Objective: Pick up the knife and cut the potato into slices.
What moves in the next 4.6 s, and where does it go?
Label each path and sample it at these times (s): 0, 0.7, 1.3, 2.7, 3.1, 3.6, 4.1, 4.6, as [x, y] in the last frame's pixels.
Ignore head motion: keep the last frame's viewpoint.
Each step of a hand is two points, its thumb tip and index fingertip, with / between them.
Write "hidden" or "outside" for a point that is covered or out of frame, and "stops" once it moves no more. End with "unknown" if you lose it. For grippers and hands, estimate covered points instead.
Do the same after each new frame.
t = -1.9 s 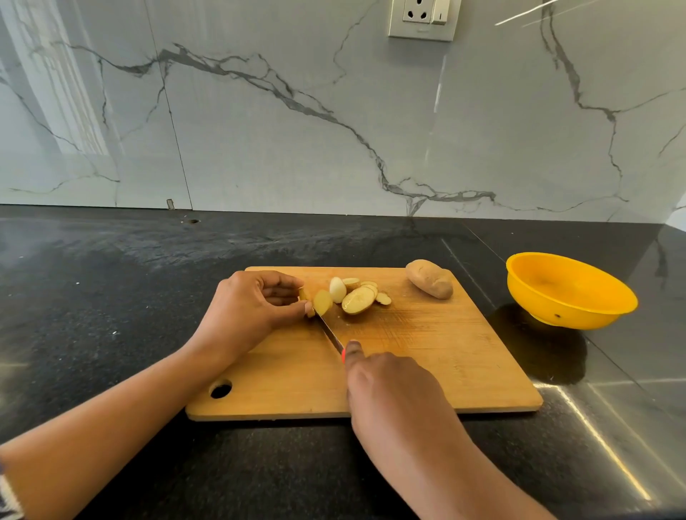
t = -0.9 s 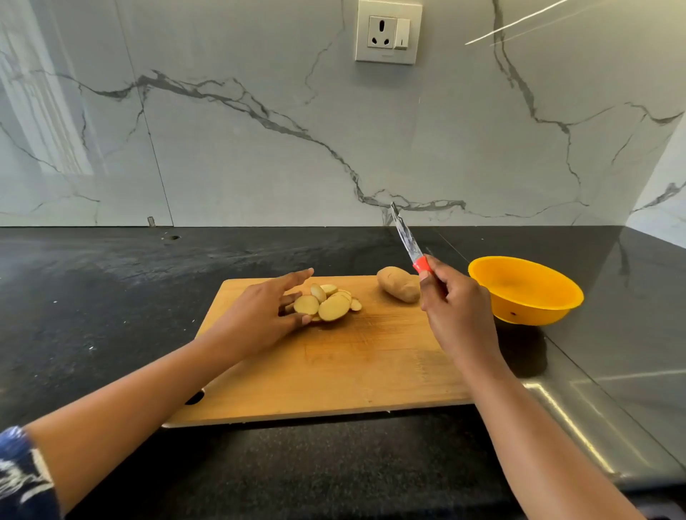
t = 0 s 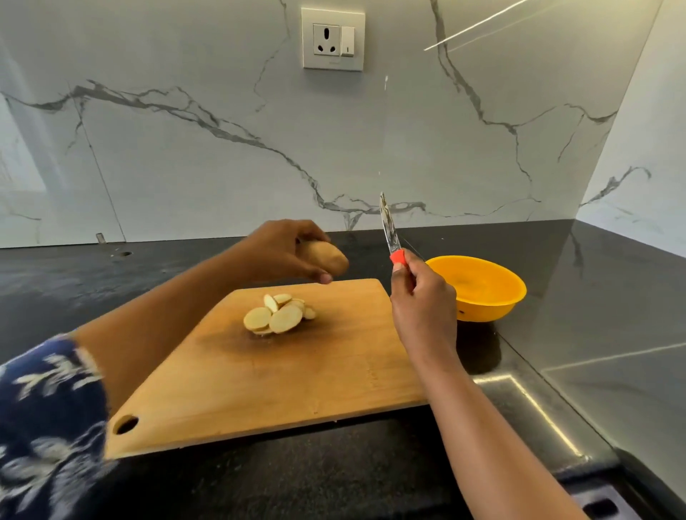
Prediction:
red-handled knife: [397, 253] [380, 261] [384, 259] [417, 247] [410, 246] [412, 246] [377, 263] [359, 284]
large potato: [323, 257] [263, 295] [187, 343] [187, 343] [187, 343] [187, 343] [190, 351] [258, 319]
pile of potato slices: [280, 314] [280, 314] [304, 313] [359, 300] [364, 308] [372, 290] [351, 292] [351, 292]
left hand: [332, 278]/[331, 239] [266, 348]/[244, 270] [289, 269]/[292, 305] [354, 235]/[376, 278] [386, 329]/[383, 275] [392, 302]/[378, 256] [206, 354]/[234, 315] [274, 334]/[277, 290]
right hand: [398, 259]/[402, 243] [382, 267]/[385, 251] [387, 263]/[390, 248] [421, 253]/[413, 244] [415, 252]/[407, 242] [418, 253]/[413, 240] [380, 268]/[380, 254] [358, 282]/[359, 273]

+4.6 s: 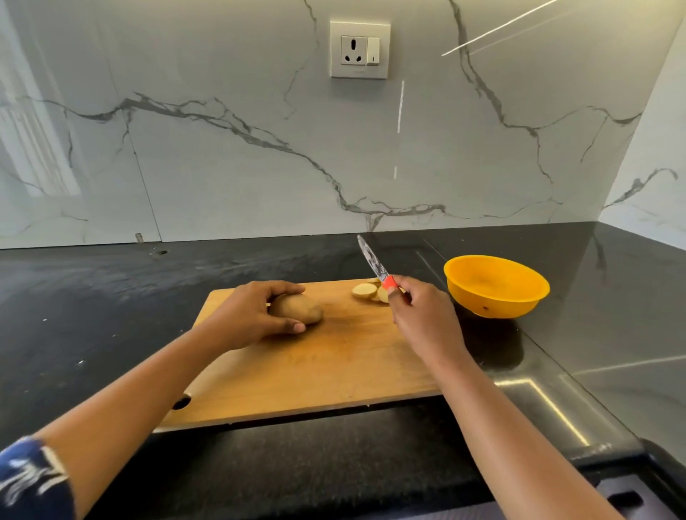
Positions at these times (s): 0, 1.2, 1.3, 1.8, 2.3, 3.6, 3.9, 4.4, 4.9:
red-handled knife: [387, 280] [350, 316] [349, 316] [346, 314] [328, 310] [361, 309] [345, 316] [337, 318] [342, 332]
left hand: [308, 326]/[309, 285] [304, 310]/[303, 287] [305, 310]/[303, 288] [305, 310]/[302, 286] [305, 310]/[304, 285] [305, 318]/[301, 292] [304, 314]/[301, 289] stops
right hand: [387, 278]/[386, 270] [344, 315]/[339, 281] [343, 314]/[337, 281] [341, 311]/[336, 275] [332, 316]/[321, 286] [359, 303]/[351, 272] [340, 311]/[333, 276] [336, 310]/[321, 298] [353, 347]/[337, 303]

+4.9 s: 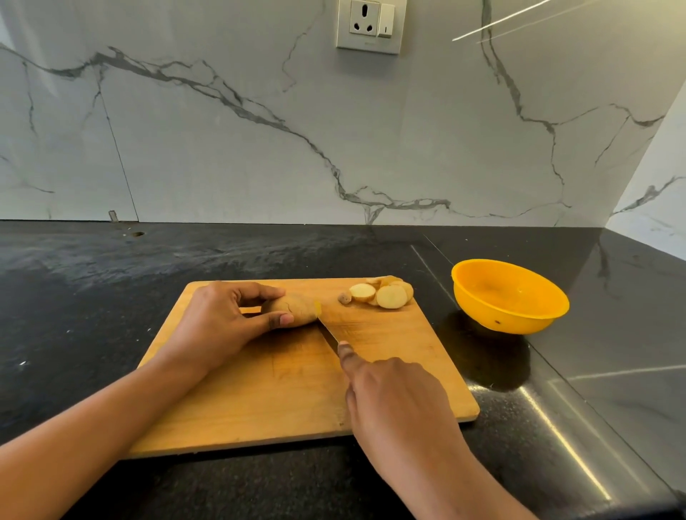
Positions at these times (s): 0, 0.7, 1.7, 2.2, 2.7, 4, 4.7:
red-handled knife: [336, 344] [329, 333] [328, 325] [312, 322] [327, 337] [328, 328] [327, 325]
right hand: [348, 363]/[332, 310] [336, 345]/[327, 297] [321, 323]/[316, 282] [317, 347]/[309, 317] [327, 334]/[318, 297] [321, 321]/[315, 282] [322, 319]/[317, 277]

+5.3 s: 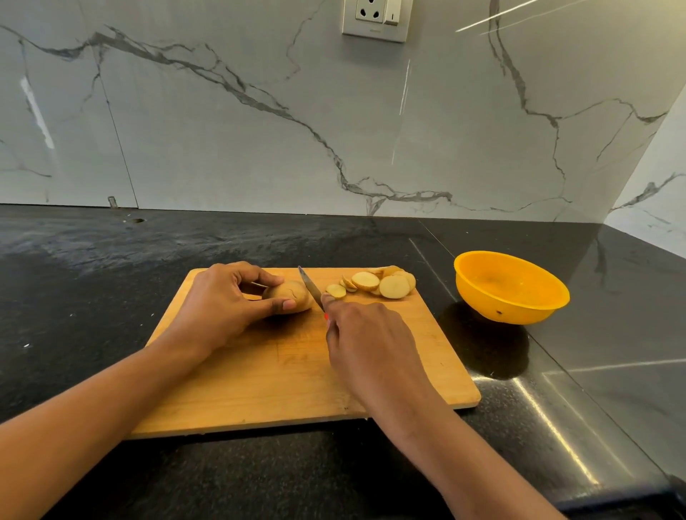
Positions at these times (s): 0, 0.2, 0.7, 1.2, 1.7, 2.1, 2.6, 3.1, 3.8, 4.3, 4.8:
red-handled knife: [324, 312] [328, 316] [339, 326] [373, 297] [391, 310] [381, 299] [338, 315] [325, 309] [331, 333] [335, 352] [392, 302]
right hand: [321, 304]/[313, 265] [309, 311]/[306, 301] [335, 320]/[326, 286] [386, 300]/[366, 291] [403, 310]/[373, 317] [390, 299]/[371, 288] [331, 314]/[332, 278] [324, 310]/[318, 299] [310, 319]/[309, 316] [340, 357]/[331, 313] [391, 296]/[382, 280]

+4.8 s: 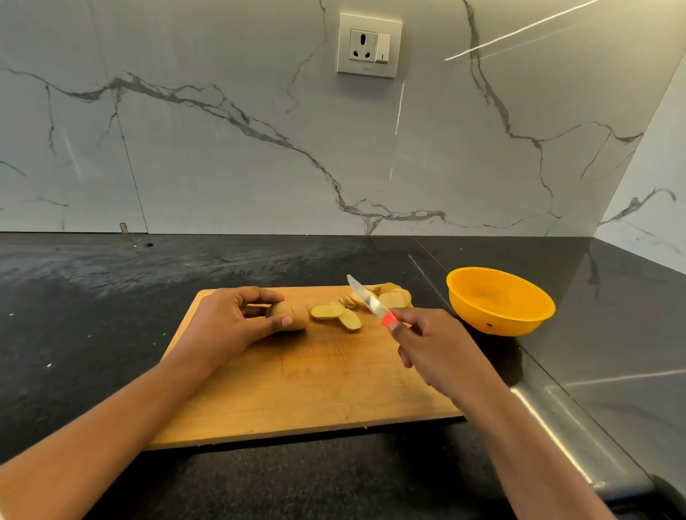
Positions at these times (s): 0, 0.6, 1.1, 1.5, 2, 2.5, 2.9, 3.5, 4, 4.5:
red-handled knife: [387, 317] [351, 328] [328, 332] [323, 332] [324, 331] [307, 317] [311, 336] [364, 319] [348, 339] [327, 329]
right hand: [386, 311]/[378, 297] [346, 326]/[344, 292] [323, 327]/[319, 289] [321, 330]/[315, 288] [319, 328]/[313, 288] [312, 332]/[304, 298] [318, 365]/[310, 337] [365, 314]/[361, 298] [345, 333]/[338, 303] [323, 324]/[318, 286]

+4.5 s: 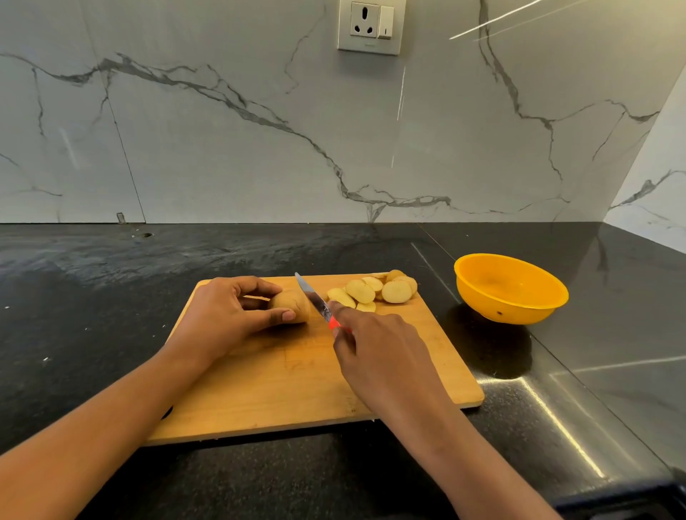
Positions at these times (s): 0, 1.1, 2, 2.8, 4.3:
red-handled knife: [331, 319] [309, 312] [333, 348] [358, 329] [309, 312]
right hand: [327, 314]/[321, 275] [313, 335]/[312, 328] [332, 362]/[334, 358] [348, 327]/[356, 332] [309, 329]/[312, 320]

